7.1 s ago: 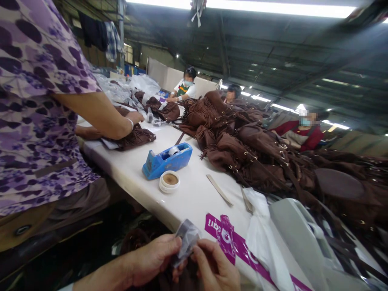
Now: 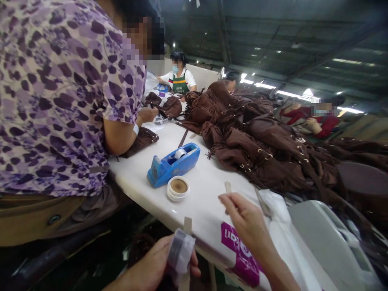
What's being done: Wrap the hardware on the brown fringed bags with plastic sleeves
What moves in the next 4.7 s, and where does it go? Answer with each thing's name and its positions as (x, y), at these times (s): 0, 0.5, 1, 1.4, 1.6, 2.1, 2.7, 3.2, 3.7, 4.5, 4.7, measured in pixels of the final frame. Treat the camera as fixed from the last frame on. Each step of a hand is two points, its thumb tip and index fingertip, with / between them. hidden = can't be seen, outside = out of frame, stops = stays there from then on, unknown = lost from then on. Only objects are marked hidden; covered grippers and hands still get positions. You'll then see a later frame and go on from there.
translucent plastic sleeve around folded strap: (181, 251) (199, 290) outside outside (206, 286) outside outside outside outside outside outside
brown bag strap with tan underside: (184, 276) (225, 262) outside outside outside outside outside outside outside outside outside
left hand: (188, 244)/(194, 263) (197, 275)/(199, 288) outside (200, 279)/outside (190, 273)/(193, 285) outside outside outside outside outside outside
right hand: (222, 197)/(221, 203) (227, 241)/(215, 247) outside outside outside outside outside outside outside outside outside

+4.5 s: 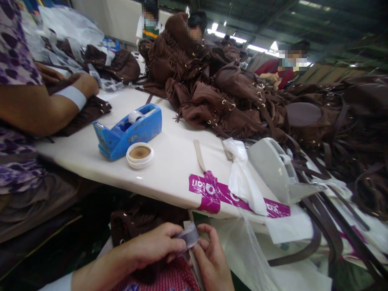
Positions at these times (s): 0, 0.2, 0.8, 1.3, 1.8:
translucent plastic sleeve around folded strap: (189, 237) (186, 236) (183, 229) (188, 233) (189, 240)
left hand: (183, 251)/(185, 252) (182, 249)/(187, 238) (183, 239)/(187, 229) (186, 247)/(190, 237) (183, 251)/(192, 246)
right hand: (193, 239)/(197, 231) (192, 238)/(194, 235) (204, 258)/(198, 245) (201, 265)/(190, 264) (195, 252)/(191, 255)

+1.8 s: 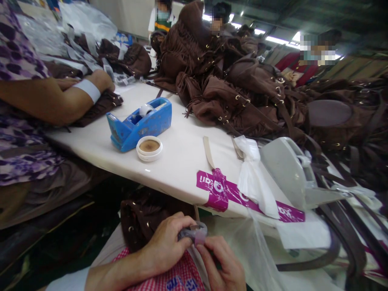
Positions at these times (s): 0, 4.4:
left hand: (188, 244)/(197, 239) (194, 132)/(193, 131)

